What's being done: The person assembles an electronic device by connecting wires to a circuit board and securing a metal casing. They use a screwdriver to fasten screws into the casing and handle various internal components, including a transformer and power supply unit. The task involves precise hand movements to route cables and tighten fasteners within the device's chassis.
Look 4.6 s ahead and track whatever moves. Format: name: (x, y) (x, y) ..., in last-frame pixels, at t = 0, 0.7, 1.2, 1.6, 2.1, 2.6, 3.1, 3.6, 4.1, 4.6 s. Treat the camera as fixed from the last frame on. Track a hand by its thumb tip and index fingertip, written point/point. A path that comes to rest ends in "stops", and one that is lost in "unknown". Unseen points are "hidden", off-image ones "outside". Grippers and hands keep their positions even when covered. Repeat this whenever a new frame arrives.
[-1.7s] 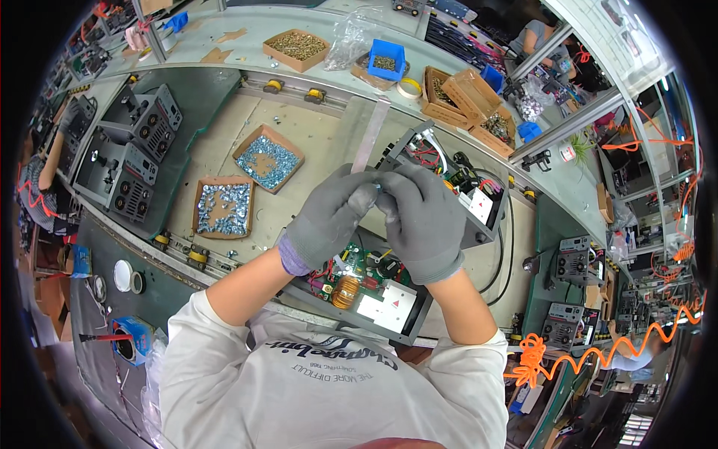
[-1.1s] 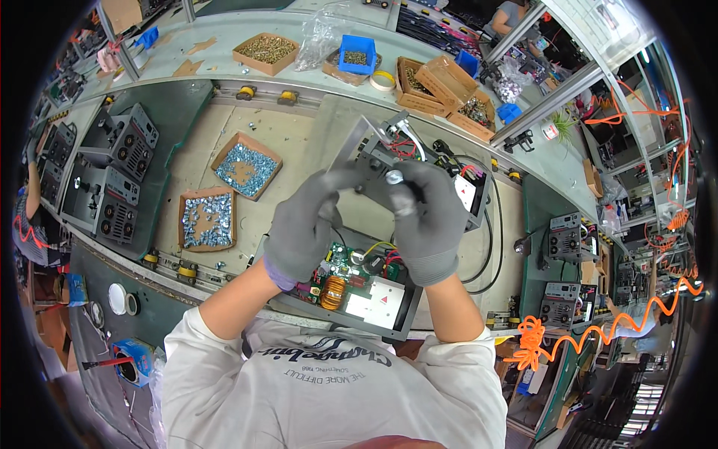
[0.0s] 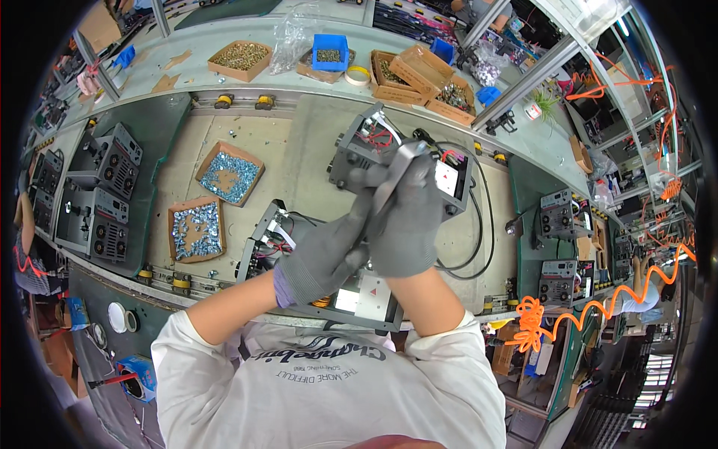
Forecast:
L-shaped metal bar: (393, 180) (423, 178) hidden hidden hidden hidden hidden hidden hidden hidden
open grey device chassis with circuit board: (393, 155) (397, 163) (402, 168) (404, 169) (402, 168) (403, 170) (401, 169) (404, 170) (404, 167) (400, 161)
left hand: (369, 247)/(366, 190) (355, 132)/(364, 114) (345, 148)/(352, 114) stops
right hand: (425, 155)/(391, 154) (424, 175)/(423, 170) (344, 174)/(349, 167) (336, 177)/(340, 173) (334, 176)/(344, 172) (335, 178)/(340, 174) (336, 176)/(341, 173) (336, 166)/(344, 172) (343, 157)/(341, 148) (348, 155)/(345, 150)

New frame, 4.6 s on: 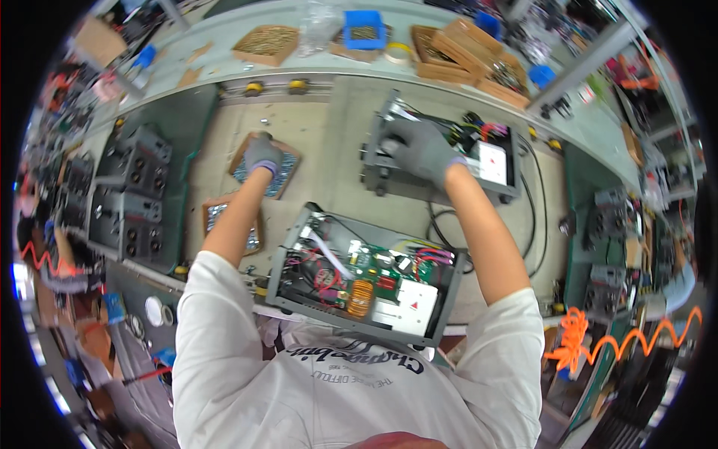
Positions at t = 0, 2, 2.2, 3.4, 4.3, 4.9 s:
red and silver pneumatic screwdriver: hidden (539, 346) (565, 365) (562, 326) (463, 310) (460, 326)
dirty off-white cloth: hidden hidden hidden (425, 287) (525, 285) (563, 334)
left hand: (277, 145)/(268, 140) (241, 133)/(245, 137) (235, 148)/(243, 158) (328, 266)/(349, 266) (480, 282)/(484, 274) (440, 298)/(513, 296)
right hand: (387, 145)/(383, 139) (519, 331)/(540, 339) (556, 350)/(575, 348) (584, 313)/(590, 264) (500, 319)/(534, 280) (568, 343)/(571, 342)

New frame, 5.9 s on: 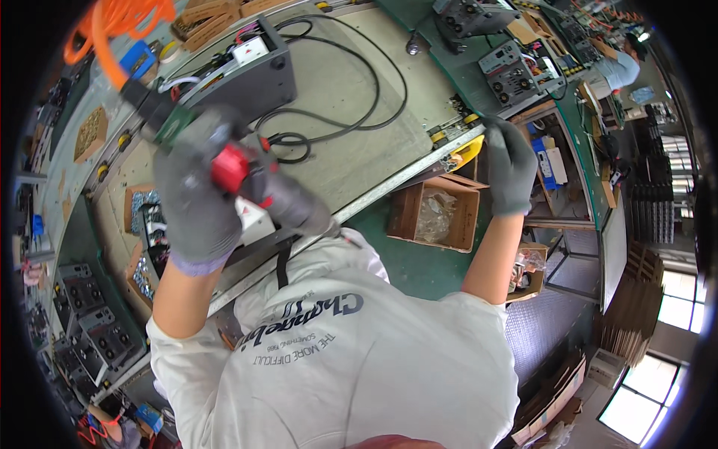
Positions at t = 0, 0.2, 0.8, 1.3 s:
red and silver pneumatic screwdriver: (245, 174) (278, 163) (383, 95) (368, 96)
handful of small screws: hidden hidden (238, 267) (240, 242)
left hand: (231, 167)/(233, 119) (248, 146)/(266, 106) (223, 248)/(255, 233) (215, 247)/(241, 249)
right hand: (487, 136)/(482, 126) (306, 239)/(310, 129) (449, 44)/(416, 1) (407, 45)/(370, 33)

